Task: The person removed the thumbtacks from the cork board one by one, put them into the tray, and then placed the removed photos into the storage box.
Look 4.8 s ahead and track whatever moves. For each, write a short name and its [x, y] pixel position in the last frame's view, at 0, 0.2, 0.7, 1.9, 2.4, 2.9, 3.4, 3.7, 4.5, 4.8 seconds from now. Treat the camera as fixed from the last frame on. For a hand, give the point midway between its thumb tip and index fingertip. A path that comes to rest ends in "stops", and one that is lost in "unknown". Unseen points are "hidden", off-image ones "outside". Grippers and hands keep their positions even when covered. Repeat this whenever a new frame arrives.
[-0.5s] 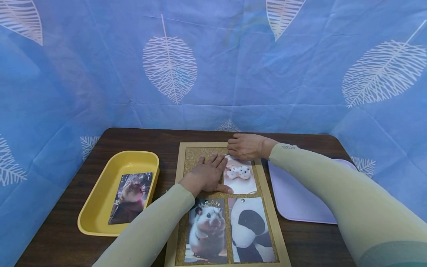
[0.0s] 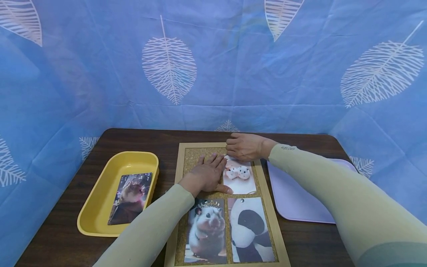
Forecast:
right hand: [238, 155] [237, 154] [241, 151] [295, 145] [316, 165] [317, 173] [312, 174] [305, 170] [264, 175] [259, 177]

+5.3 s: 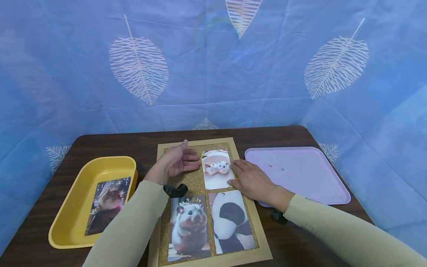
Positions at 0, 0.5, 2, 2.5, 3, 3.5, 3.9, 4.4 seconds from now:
photo of two white hamsters: [218, 169] [218, 169] [219, 168] [218, 168] [214, 163] [205, 158] [197, 156] [176, 158]
left hand: [196, 146] [198, 146] [211, 155] [213, 159] [207, 153] [198, 147] [190, 146] [170, 147]

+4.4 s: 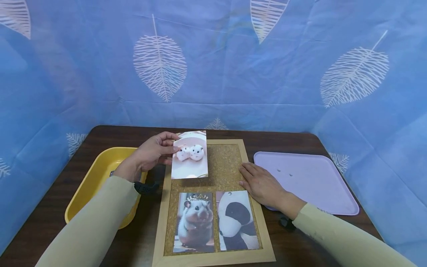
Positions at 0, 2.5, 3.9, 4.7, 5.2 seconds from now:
photo of two white hamsters: [189, 155] [118, 186] [121, 191] [119, 187] [119, 187]
left hand: [184, 144] [120, 173] [117, 173] [173, 192] [194, 214]

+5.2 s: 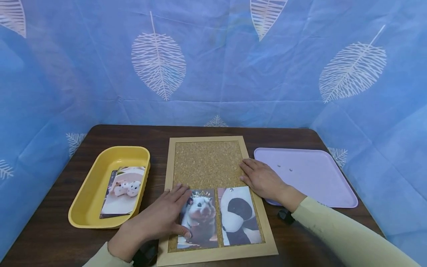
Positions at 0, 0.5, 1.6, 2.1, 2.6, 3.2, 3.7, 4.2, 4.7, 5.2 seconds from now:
right hand: [246, 171] [246, 171] [240, 167] [213, 171] [198, 188] [198, 194] stops

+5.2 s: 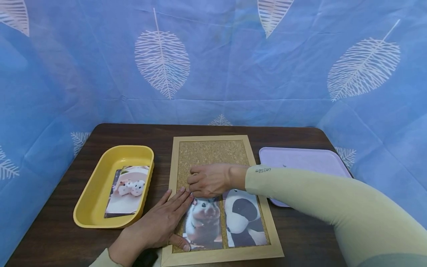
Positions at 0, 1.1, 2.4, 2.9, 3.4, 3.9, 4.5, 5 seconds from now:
right hand: [201, 194] [199, 192] [201, 193] [203, 194] [200, 190] [199, 187] [206, 177] [226, 167]

